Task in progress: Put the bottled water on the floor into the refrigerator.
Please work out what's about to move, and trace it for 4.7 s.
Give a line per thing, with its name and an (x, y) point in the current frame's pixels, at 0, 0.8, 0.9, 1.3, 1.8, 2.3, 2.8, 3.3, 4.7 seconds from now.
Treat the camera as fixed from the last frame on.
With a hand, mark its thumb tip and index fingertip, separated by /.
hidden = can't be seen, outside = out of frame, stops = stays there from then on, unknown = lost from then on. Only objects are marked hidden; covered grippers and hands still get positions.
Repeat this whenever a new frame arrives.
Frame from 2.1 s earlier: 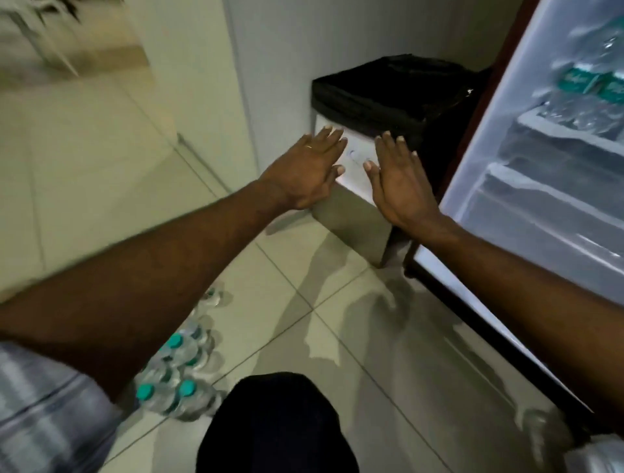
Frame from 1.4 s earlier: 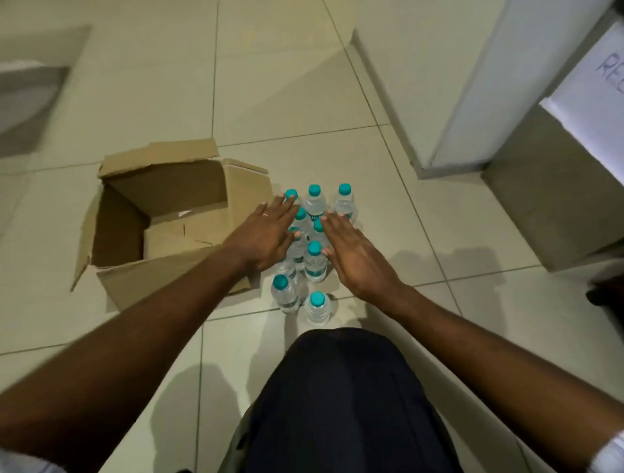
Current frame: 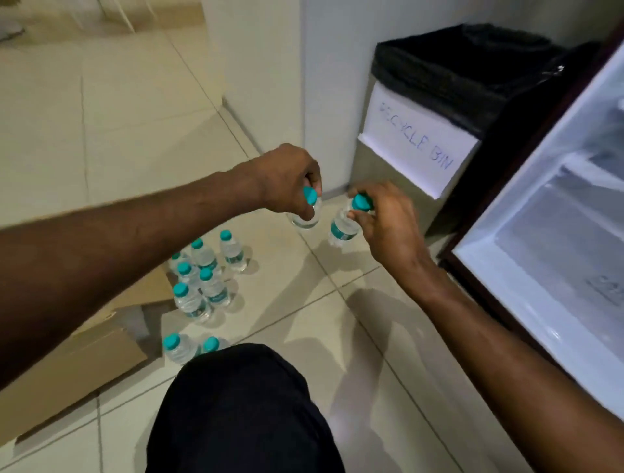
small teal-capped water bottle: (305, 212) outside outside outside outside outside hidden hidden hidden
small teal-capped water bottle: (347, 221) outside outside outside outside outside hidden hidden hidden
left hand: (317, 214)/(321, 196) outside outside outside outside outside outside outside (265, 179)/(264, 156)
right hand: (361, 208)/(361, 193) outside outside outside outside outside outside outside (292, 183)/(303, 157)

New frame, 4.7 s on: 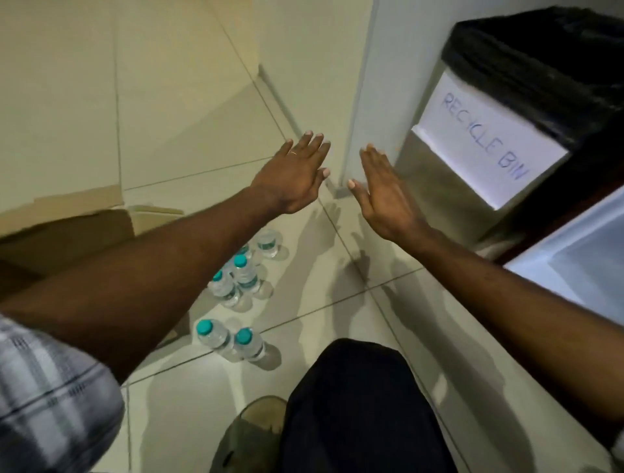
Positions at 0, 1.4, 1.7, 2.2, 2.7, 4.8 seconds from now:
small teal-capped water bottle: (224, 288) (228, 301) (276, 274) (543, 209) outside hidden
small teal-capped water bottle: (247, 274) (256, 289) (306, 271) (605, 205) hidden hidden
left hand: (323, 171)/(323, 144) (241, 290)/(239, 274) (285, 265)/(287, 246) (502, 210)/(509, 181) outside unknown
right hand: (352, 179)/(366, 150) (260, 276)/(255, 265) (313, 256)/(311, 237) (587, 182)/(596, 156) unknown

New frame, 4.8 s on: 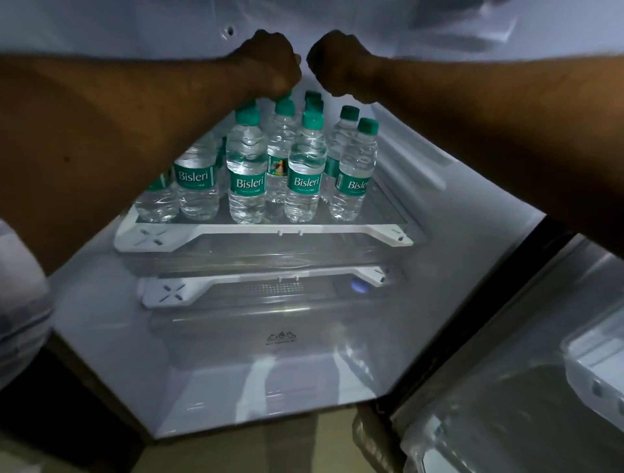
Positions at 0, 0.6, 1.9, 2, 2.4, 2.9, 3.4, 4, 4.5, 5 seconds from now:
small teal-capped water bottle: hidden hidden hidden hidden hidden hidden hidden hidden (204, 130) outside

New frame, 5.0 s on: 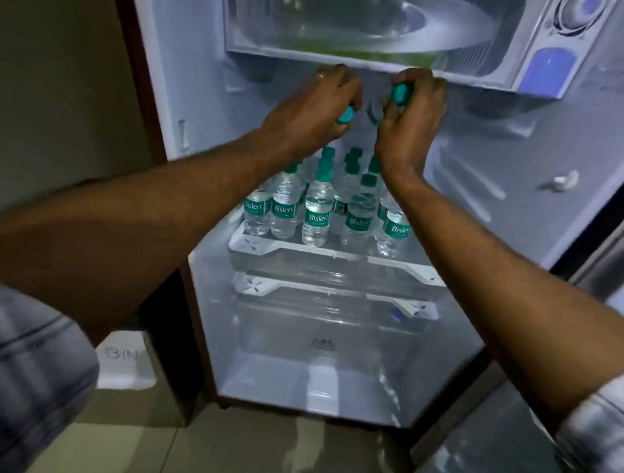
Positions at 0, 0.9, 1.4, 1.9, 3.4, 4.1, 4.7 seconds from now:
small teal-capped water bottle: (336, 125) (299, 137) hidden hidden hidden hidden hidden
small teal-capped water bottle: (383, 107) (316, 138) hidden hidden hidden hidden hidden
left hand: (346, 127)/(349, 110) (303, 136)/(296, 119) unknown
right hand: (403, 120)/(401, 91) (314, 131)/(317, 119) unknown

